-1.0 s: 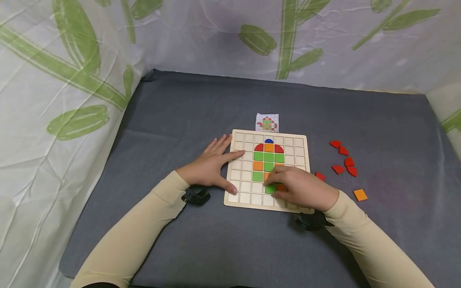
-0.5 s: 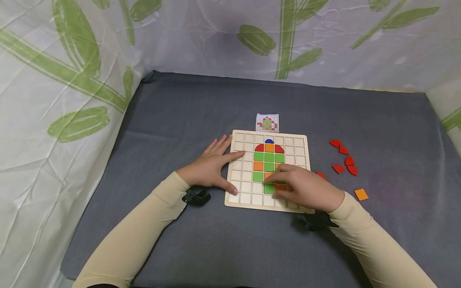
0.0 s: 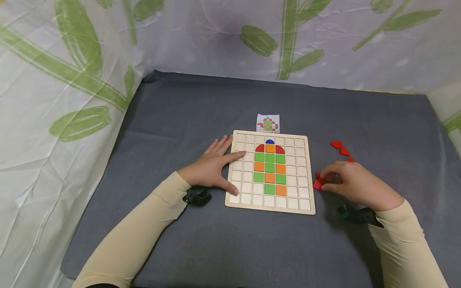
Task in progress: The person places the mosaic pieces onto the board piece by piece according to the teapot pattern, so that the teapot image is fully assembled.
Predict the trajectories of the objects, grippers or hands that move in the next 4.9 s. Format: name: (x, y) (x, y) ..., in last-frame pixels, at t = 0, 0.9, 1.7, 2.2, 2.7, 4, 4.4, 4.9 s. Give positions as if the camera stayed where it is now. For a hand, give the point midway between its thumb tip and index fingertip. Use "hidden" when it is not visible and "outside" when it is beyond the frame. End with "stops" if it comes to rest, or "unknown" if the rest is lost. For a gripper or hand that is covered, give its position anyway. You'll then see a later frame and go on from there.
orange square tile: (360, 195) (357, 194) (306, 177) (264, 181) (257, 187) stops
red quarter-circle tile: (336, 145) (336, 145) (336, 145) (336, 145) (336, 145) (335, 144) (334, 142) (312, 147)
right hand: (313, 184) (348, 197) (300, 178) (256, 182) (250, 186) (322, 143) (321, 145) (300, 151)

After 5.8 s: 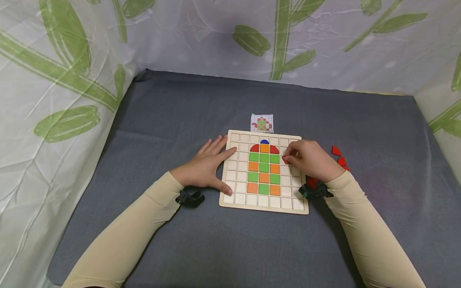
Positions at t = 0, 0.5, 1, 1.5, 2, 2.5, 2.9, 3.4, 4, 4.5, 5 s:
red quarter-circle tile: hidden hidden (312, 176) (312, 174) (307, 170) (298, 170) stops
red quarter-circle tile: (312, 183) (312, 183) (312, 183) (312, 183) (312, 183) (312, 183) (312, 183) (311, 187) (312, 187) (297, 180) (295, 181)
right hand: (278, 159) (279, 160) (300, 175) (301, 175) (301, 170) (295, 171) (291, 172) (299, 181) (304, 184) (294, 180) (291, 181)

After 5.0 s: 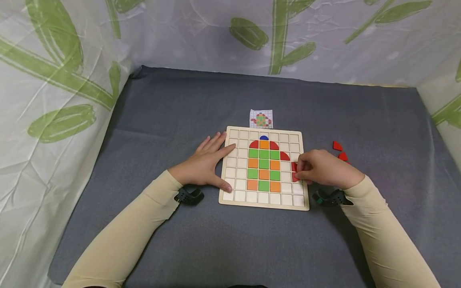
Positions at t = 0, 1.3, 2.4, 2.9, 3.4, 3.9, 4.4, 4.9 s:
red quarter-circle tile: (337, 146) (327, 148) (288, 185) stops
right hand: (291, 177) (316, 150) (283, 187) (281, 193) (281, 190) (280, 187) (318, 155) (331, 153)

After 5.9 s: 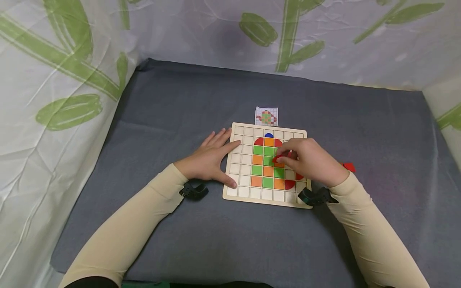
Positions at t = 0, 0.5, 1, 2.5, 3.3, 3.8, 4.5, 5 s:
red quarter-circle tile: (277, 160) (250, 163) (245, 171) stops
red quarter-circle tile: (336, 164) (336, 164) (336, 164) hidden (334, 164) (316, 151) (252, 156) (247, 160)
right hand: (271, 160) (244, 166) (239, 173) (286, 153) (327, 163) (307, 156) (247, 157) (241, 160)

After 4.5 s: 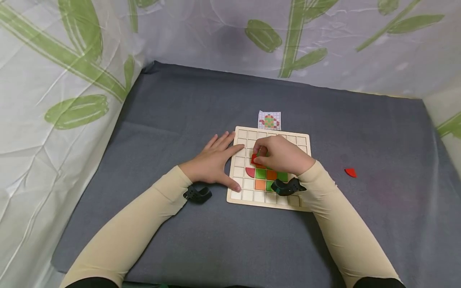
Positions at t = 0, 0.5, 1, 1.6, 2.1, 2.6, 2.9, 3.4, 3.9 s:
red quarter-circle tile: (351, 172) (351, 172) (351, 172) (350, 169) (350, 167) (332, 159) (303, 154) (258, 148) hidden
right hand: (250, 160) (245, 163) (246, 160) (298, 156) (339, 166) (322, 162) (296, 158) (257, 151) unknown

